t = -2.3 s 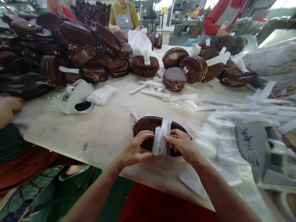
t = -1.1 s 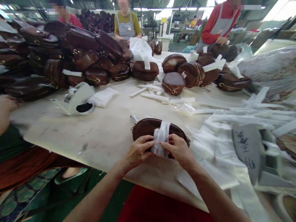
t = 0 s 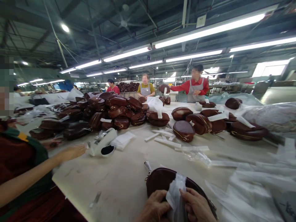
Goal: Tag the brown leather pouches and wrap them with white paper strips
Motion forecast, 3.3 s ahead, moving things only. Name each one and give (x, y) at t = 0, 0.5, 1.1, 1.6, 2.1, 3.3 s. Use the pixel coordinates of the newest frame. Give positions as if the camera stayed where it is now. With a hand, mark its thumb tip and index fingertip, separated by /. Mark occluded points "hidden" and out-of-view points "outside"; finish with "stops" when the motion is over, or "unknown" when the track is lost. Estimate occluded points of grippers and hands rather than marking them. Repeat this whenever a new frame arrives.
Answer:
brown leather pouch: (179, 192) (177, 193) (176, 195) (184, 200) (182, 197) (181, 203)
white paper wrapping band: (177, 195) (176, 195) (176, 196) (179, 197) (177, 194) (179, 202)
left hand: outside/(176, 206) (167, 217)/(174, 210) (170, 215)/(172, 209) (173, 221)/outside outside (165, 219)/(172, 207)
right hand: (179, 190)/(179, 193) (178, 218)/outside outside unknown

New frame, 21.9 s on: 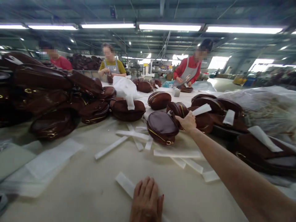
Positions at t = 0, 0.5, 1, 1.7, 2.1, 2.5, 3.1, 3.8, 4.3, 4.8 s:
brown leather pouch: (178, 113) (235, 119) hidden hidden hidden hidden hidden hidden hidden hidden
left hand: (159, 194)/(159, 185) (157, 196)/(158, 187) outside unknown
right hand: (177, 117)/(189, 112) (243, 121)/(245, 116) unknown

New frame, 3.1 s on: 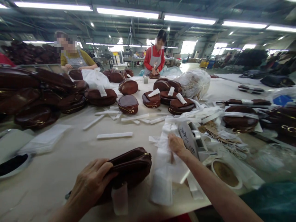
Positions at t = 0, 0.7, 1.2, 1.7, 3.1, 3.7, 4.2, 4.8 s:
brown leather pouch: (118, 175) (118, 177) (83, 199) outside (128, 156) (128, 156) (125, 152) (120, 154)
long white paper strip: hidden (172, 129) (157, 142) (134, 150) (130, 133) stops
left hand: (115, 170)/(113, 169) (115, 172)/(113, 169) (79, 185)/(73, 190) outside (131, 147)/(129, 147) (133, 146)/(132, 144) (135, 143)/(134, 143) (137, 141)/(136, 145)

